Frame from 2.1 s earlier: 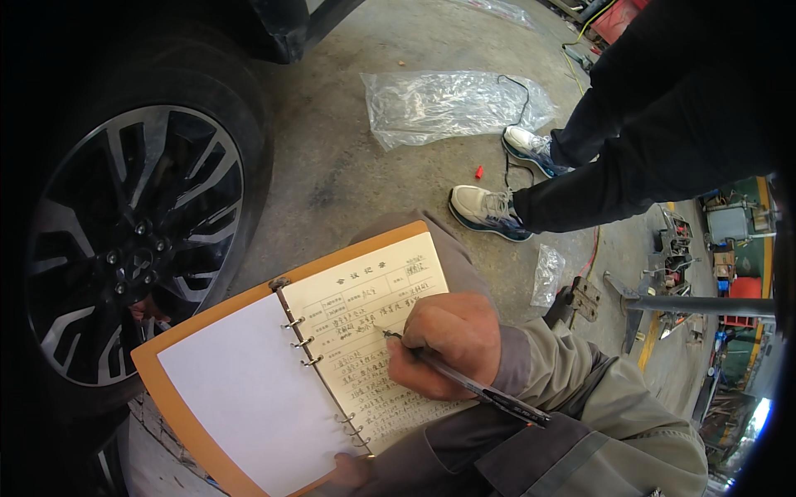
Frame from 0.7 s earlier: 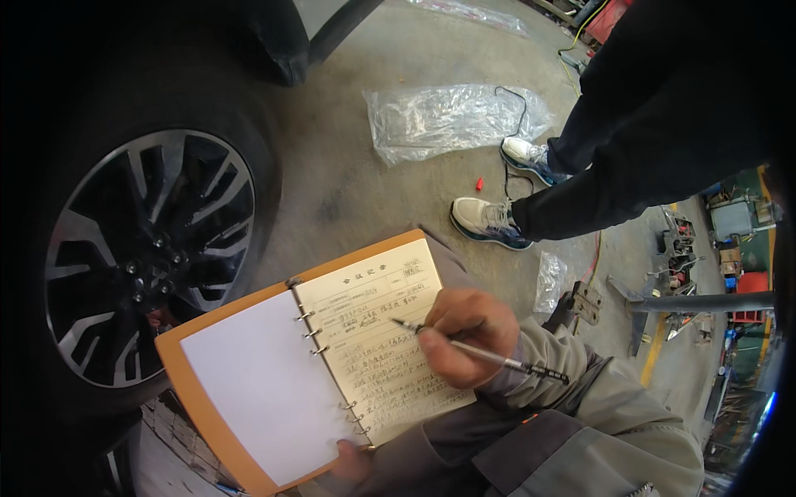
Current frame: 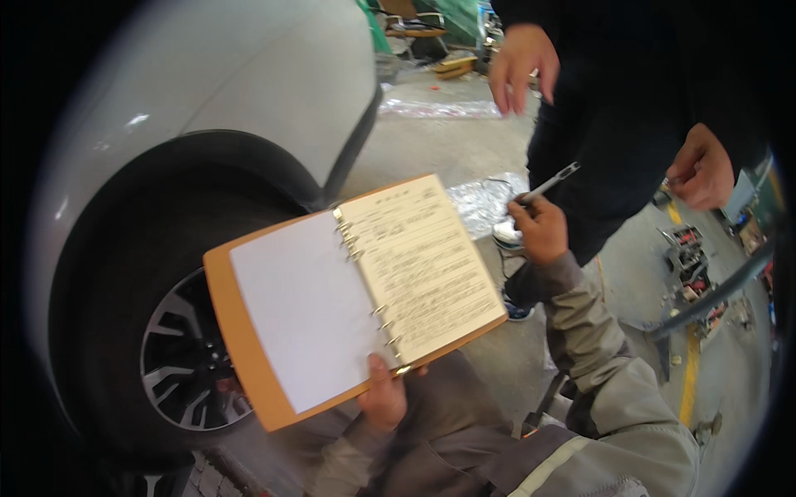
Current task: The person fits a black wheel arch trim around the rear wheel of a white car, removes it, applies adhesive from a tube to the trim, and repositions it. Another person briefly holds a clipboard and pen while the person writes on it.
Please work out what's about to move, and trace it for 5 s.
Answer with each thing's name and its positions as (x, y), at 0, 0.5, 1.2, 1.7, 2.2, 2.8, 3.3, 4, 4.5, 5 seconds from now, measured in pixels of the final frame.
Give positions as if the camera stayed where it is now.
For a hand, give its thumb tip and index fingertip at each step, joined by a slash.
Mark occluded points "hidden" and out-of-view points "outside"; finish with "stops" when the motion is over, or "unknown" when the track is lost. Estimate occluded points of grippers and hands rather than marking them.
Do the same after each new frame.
tan ring binder notebook: (361, 292) (367, 225) (405, 51) hidden hidden hidden hidden hidden hidden hidden
left hand: (370, 359)/(400, 337) (394, 286)/(433, 260) (452, 337)/(438, 272) (269, 427)/(257, 403) (85, 266)/(106, 254) (77, 251)/(100, 228) (96, 262)/(114, 245) (109, 257)/(129, 257) (101, 249)/(127, 255) (78, 309)/(101, 279)
right hand: (512, 207)/(513, 206) (490, 217)/(456, 255) (409, 322)/(415, 297) (294, 305)/(301, 301) (209, 232)/(218, 239) (170, 242)/(179, 249) (130, 328)/(144, 289) (134, 275)/(142, 257) (132, 284)/(152, 260) (114, 304)/(134, 285)

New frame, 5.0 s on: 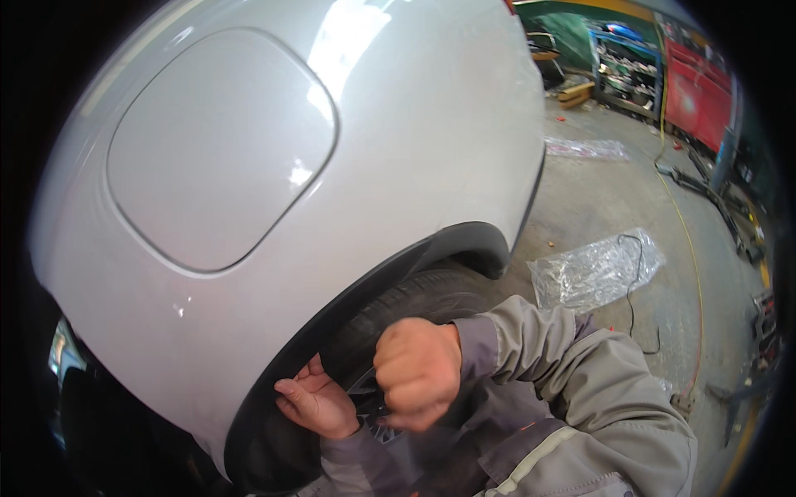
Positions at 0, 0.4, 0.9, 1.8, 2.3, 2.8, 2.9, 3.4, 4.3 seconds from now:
black curved wheel arch trim: (284, 364) (284, 364) (284, 364) (284, 364) (279, 360) (281, 385) (283, 385) (274, 389) (293, 404)
left hand: (275, 386)/(299, 348) (281, 382)/(289, 361) (273, 397)/(262, 378) (288, 349)/(314, 326) (269, 383)/(274, 357) (247, 426)/(246, 392) (253, 425)/(248, 394) (241, 441)/(246, 401) (231, 451)/(252, 426)
right hand: (394, 418)/(410, 394) (345, 406)/(351, 379) (319, 451)/(313, 428) (384, 340)/(412, 340) (365, 286)/(353, 312) outside/(364, 495) outside/(327, 490) outside (280, 415)/(305, 425)

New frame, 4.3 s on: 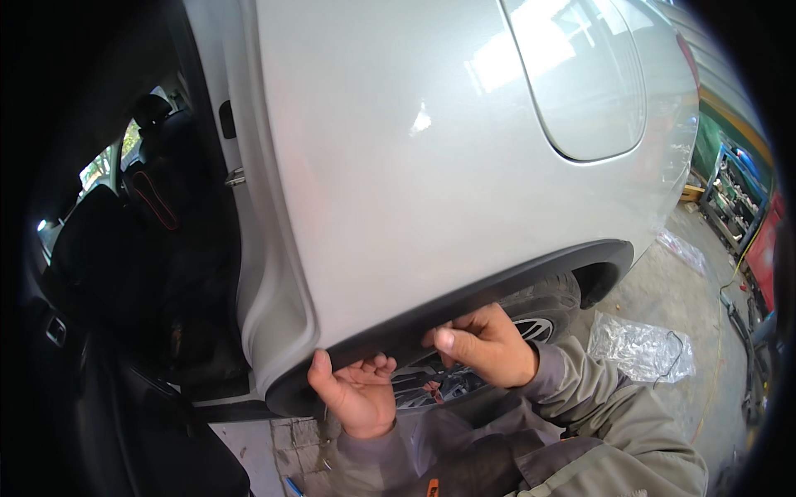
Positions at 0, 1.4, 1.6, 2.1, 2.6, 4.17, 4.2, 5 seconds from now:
black curved wheel arch trim: (392, 329) (425, 346) (426, 382) (469, 473) (472, 488) (507, 481) (509, 479) outside
left hand: (309, 354)/(349, 334) (319, 383)/(365, 355) (330, 422)/(367, 382) outside/(433, 464) outside/(478, 473) outside/(465, 493) outside/(468, 492) outside/(514, 496)
right hand: (436, 335)/(440, 356) (555, 305)/(507, 314) (579, 324)/(531, 328) (613, 410)/(566, 393) (575, 442)/(566, 437) (615, 403)/(597, 418) (615, 402)/(597, 416) (652, 397)/(622, 396)

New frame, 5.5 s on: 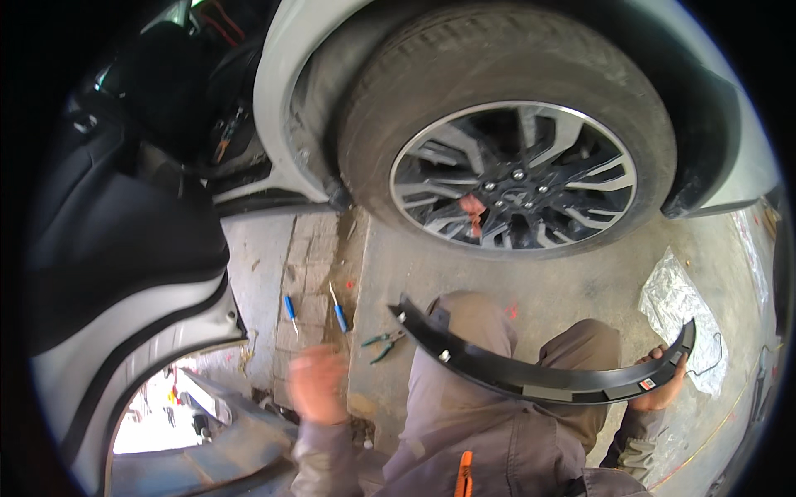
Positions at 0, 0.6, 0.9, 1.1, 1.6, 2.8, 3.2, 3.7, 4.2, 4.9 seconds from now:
black curved wheel arch trim: (547, 385) (575, 387) (595, 385) (648, 401) hidden hidden hidden hidden hidden hidden
left hand: (300, 375)/(317, 362) (470, 294)/(469, 289) (536, 309)/(533, 308) (523, 354)/(518, 356) (696, 494)/(649, 485) unknown
right hand: (684, 351)/(665, 348) (673, 353)/(654, 346) (680, 375)/(662, 365) (705, 402)/(689, 391) unknown

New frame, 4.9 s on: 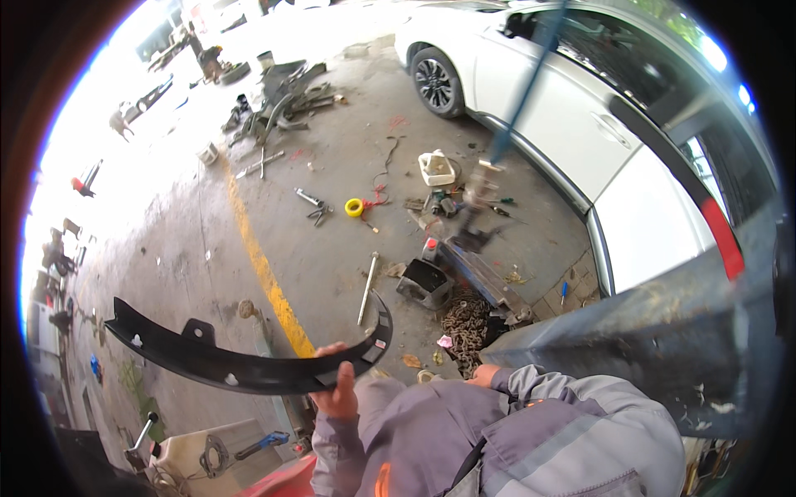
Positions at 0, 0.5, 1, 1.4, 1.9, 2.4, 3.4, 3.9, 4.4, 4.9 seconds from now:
black curved wheel arch trim: (298, 375) (214, 253) (197, 184) (178, 169) (220, 171) (237, 184) (233, 150) stops
small white glue bottle: (310, 165) (310, 165) (310, 165) (310, 165) (309, 165) (308, 165) (226, 136) stops
left hand: (346, 366)/(332, 348) (175, 266)/(191, 249) (162, 190)/(176, 178) (155, 169)/(166, 166) (192, 166)/(201, 165) (204, 170)/(212, 166) (232, 145)/(236, 143) stops
right hand: (462, 384)/(474, 381) (369, 293)/(381, 298) (295, 214)/(309, 223) (277, 178)/(285, 182) (300, 186)/(305, 190) (314, 172)/(321, 171) (232, 142)/(234, 142) stops

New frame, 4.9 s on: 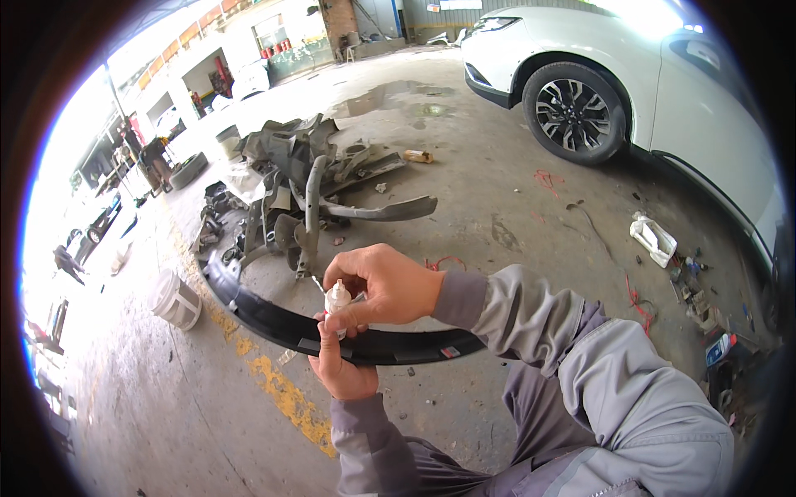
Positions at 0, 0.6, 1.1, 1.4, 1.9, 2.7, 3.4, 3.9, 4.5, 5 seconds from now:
black curved wheel arch trim: (323, 340) (324, 345) (314, 349) (317, 344) (322, 344) (408, 321) (327, 429) (327, 425) (340, 449) (338, 445)
small white glue bottle: (337, 306) (335, 313) (332, 320) (332, 312) (336, 309) (421, 283) (383, 370) (353, 322) (508, 300) (504, 291)
left hand: (321, 324)/(328, 313) (315, 326)/(325, 316) (311, 334)/(317, 322) (313, 329)/(320, 319) (312, 327)/(326, 318) (383, 295)/(403, 280) (305, 428)/(330, 409) (299, 422)/(322, 403) (287, 430)/(294, 403) (285, 424)/(290, 400)
right hand: (332, 321)/(339, 295) (338, 329)/(337, 298) (343, 330)/(331, 302) (338, 326)/(335, 301) (337, 322)/(330, 295) (412, 308)/(399, 287) (376, 377)/(386, 383) (353, 321)/(361, 322) (506, 302)/(511, 297) (503, 289)/(511, 286)

